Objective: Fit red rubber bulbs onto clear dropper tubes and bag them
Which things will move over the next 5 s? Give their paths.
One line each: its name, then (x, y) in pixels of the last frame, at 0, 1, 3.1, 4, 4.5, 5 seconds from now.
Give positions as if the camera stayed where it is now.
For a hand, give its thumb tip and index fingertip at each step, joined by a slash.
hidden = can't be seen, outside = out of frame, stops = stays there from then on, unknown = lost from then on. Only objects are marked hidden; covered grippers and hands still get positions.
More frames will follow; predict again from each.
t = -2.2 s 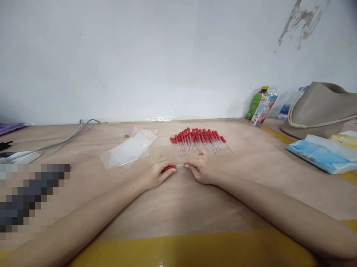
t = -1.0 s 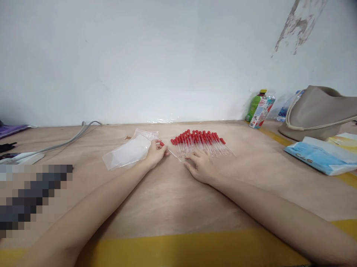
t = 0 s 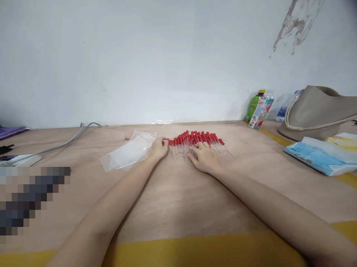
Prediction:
clear zip bag: (125, 154) (125, 155) (179, 173) (182, 172) (184, 171) (185, 171)
clear dropper with red bulb: hidden hidden hidden (173, 139) (208, 152) (193, 163)
left hand: (167, 140)/(167, 140) (138, 154)/(135, 155) (167, 187)/(176, 171) unknown
right hand: (189, 154)/(189, 150) (194, 159)/(193, 158) unknown

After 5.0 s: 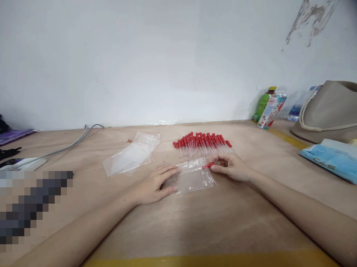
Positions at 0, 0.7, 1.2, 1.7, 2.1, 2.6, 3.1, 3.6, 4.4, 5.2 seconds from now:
clear dropper with red bulb: (199, 168) (187, 180) (190, 183) stops
clear dropper with red bulb: hidden hidden (198, 142) (199, 136) (220, 156) (195, 175) (189, 180) stops
clear dropper with red bulb: hidden hidden hidden hidden hidden hidden hidden (198, 141) (218, 158) (194, 173)
right hand: (212, 168)/(212, 165) (203, 174)/(203, 180) (197, 135)/(197, 136) (203, 122)/(202, 127) (227, 146)/(228, 149) (207, 172)/(208, 172) (209, 152)/(208, 153) (196, 134)/(195, 135) (226, 149)/(229, 151) (206, 169)/(206, 168)

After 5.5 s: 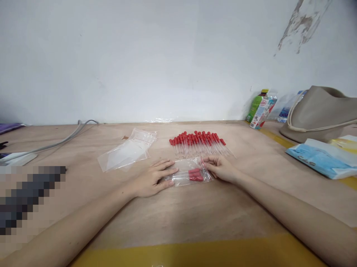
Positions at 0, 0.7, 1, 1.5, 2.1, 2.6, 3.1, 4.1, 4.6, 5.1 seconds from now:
clear zip bag: (187, 171) (187, 171) (187, 172) (187, 172) (187, 171) (187, 172) (188, 172) (187, 172) (186, 173) (176, 186)
clear dropper with red bulb: hidden (200, 139) (214, 135) (201, 161) (183, 170) (183, 170) (183, 170) (183, 170) (183, 170) hidden
clear dropper with red bulb: hidden hidden hidden hidden hidden (203, 139) (219, 142) (187, 167) (183, 168) hidden
right hand: (202, 165)/(199, 165) (195, 132)/(196, 132) (212, 125)/(214, 125) (209, 155)/(213, 155) (205, 155)/(204, 156) (199, 133)/(199, 134) (226, 132)/(229, 130) (197, 162)/(199, 162) (200, 163)/(199, 164) (193, 185)/(185, 179)

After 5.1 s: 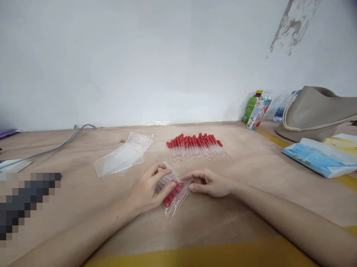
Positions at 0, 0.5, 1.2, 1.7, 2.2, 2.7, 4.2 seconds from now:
clear zip bag: (172, 190) (159, 161) (156, 150) stops
clear zip bag: (119, 159) (119, 159) (117, 157) (171, 169) (178, 173) (179, 173) (180, 176)
clear dropper with red bulb: hidden hidden hidden hidden hidden (195, 144) (213, 160)
left hand: (171, 185)/(174, 174) (161, 170)/(168, 162) (130, 160)/(126, 164) (175, 179)/(178, 167) (185, 192)/(187, 175) (185, 190)/(186, 177) (181, 189)/(185, 172)
right hand: (190, 189)/(182, 182) (196, 170)/(195, 170) (195, 172)/(194, 172) (199, 164)/(197, 165) (197, 145)/(196, 141) (199, 145)/(196, 138) (217, 152)/(221, 153)

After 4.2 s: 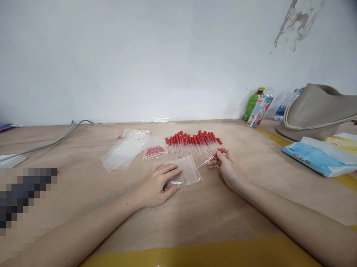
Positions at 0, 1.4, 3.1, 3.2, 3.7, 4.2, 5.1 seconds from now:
clear zip bag: (177, 174) (186, 176) stops
clear dropper with red bulb: (212, 158) (191, 174) (184, 182) stops
clear dropper with red bulb: hidden hidden hidden (218, 155) (201, 168) (191, 176) (184, 177)
left hand: (179, 186)/(183, 170) (176, 186)/(186, 173) (177, 190)/(188, 180) (177, 189)/(188, 181) (179, 190)/(186, 172) (179, 191)/(187, 172) (179, 191)/(188, 175)
right hand: (216, 150)/(220, 151) (201, 174)/(200, 172) unknown

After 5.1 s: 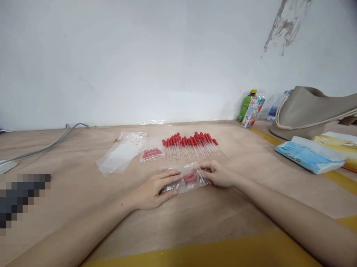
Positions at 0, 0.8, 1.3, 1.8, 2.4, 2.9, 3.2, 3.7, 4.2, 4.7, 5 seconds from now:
clear dropper with red bulb: hidden (191, 147) (212, 156) (207, 162) (189, 174) (180, 175) stops
clear dropper with red bulb: hidden hidden hidden hidden hidden hidden hidden (190, 147) (202, 144) (209, 154) (219, 151)
right hand: (196, 172)/(194, 177) (195, 148)/(194, 140) (210, 153)/(218, 143) (206, 157)/(216, 153) (199, 172)/(200, 170) (200, 165)/(199, 163) (197, 146)/(195, 144) (192, 145)/(194, 137) (201, 145)/(205, 131) (209, 151)/(217, 144) (218, 150)/(225, 142)

